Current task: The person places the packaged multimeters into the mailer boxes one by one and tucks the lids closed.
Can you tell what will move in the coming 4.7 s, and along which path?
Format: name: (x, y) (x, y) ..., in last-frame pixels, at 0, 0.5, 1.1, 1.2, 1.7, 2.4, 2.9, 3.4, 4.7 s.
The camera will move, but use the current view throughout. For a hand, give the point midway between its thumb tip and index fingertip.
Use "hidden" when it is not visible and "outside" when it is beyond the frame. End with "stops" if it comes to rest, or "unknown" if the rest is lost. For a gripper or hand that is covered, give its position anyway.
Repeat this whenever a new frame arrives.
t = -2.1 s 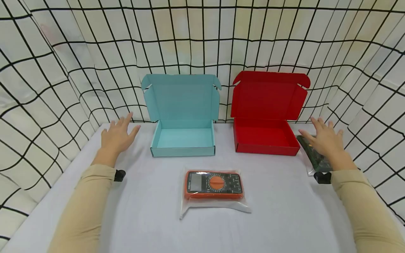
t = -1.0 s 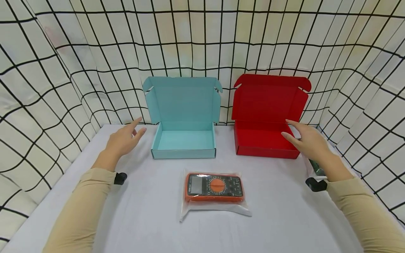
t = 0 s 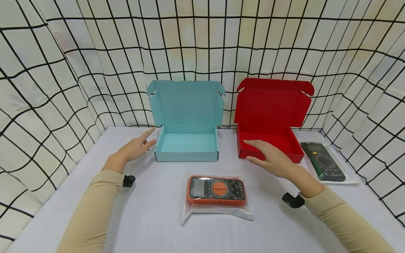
orange multimeter in clear bag: (217, 192) (217, 192) (217, 192) (217, 192) (217, 191) (216, 192) (217, 191) (218, 190) (218, 173)
left hand: (149, 134) (153, 139) (154, 141) stops
right hand: (238, 151) (221, 165) (204, 183) (202, 185) (201, 197) (199, 195) (199, 195) (200, 193) (202, 175)

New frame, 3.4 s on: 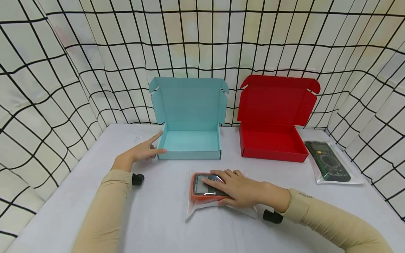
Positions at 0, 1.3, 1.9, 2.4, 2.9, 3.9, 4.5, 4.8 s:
orange multimeter in clear bag: (220, 189) (221, 172) (217, 162) (212, 154) (209, 149) (197, 140) (194, 135) (193, 134)
right hand: (202, 191) (205, 174) (200, 164) (196, 156) (192, 150) (182, 139) (178, 134) (177, 134)

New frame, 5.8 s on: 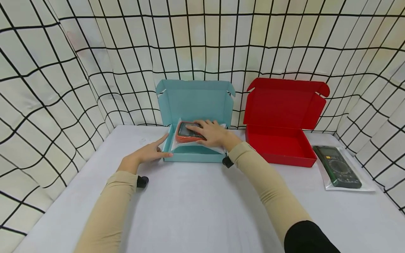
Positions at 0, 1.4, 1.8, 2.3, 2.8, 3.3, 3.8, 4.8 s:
orange multimeter in clear bag: (199, 135) (197, 141) stops
left hand: (163, 143) (164, 143) (163, 144) (163, 144) (164, 144) (164, 143) (164, 143) (156, 120)
right hand: (183, 134) (182, 141) (181, 141) (181, 142) (182, 142) (184, 141) (190, 139) (214, 122)

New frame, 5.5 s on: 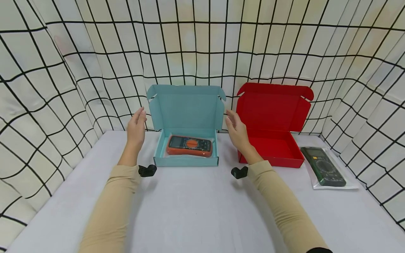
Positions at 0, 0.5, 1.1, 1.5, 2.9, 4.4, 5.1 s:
left hand: (137, 109) (142, 108) (144, 109) (146, 111) (147, 117) (145, 122) (144, 124)
right hand: (219, 114) (215, 112) (213, 113) (211, 116) (209, 122) (208, 130) (211, 134)

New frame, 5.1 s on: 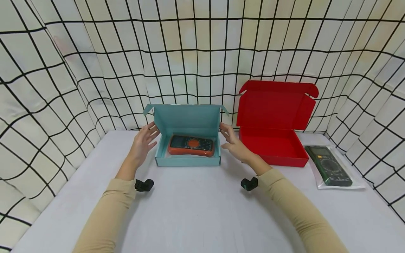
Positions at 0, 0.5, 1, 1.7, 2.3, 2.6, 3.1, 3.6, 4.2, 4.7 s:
left hand: (145, 124) (143, 125) (145, 129) (138, 113) (145, 118) (146, 121) (147, 126) (150, 135) (151, 140) (154, 141)
right hand: (213, 134) (213, 134) (214, 134) (222, 113) (213, 118) (212, 122) (211, 129) (211, 136) (210, 140) (209, 144)

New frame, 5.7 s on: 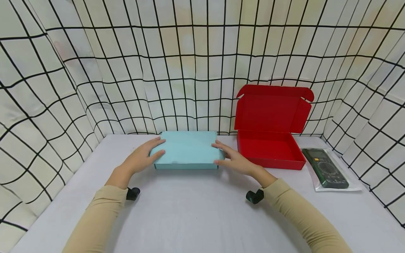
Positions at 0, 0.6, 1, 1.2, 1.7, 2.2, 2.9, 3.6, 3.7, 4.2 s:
left hand: (158, 145) (160, 149) (166, 150) stops
right hand: (205, 152) (204, 158) (204, 160) (204, 161) (205, 162) (205, 163) (214, 165) (213, 168) stops

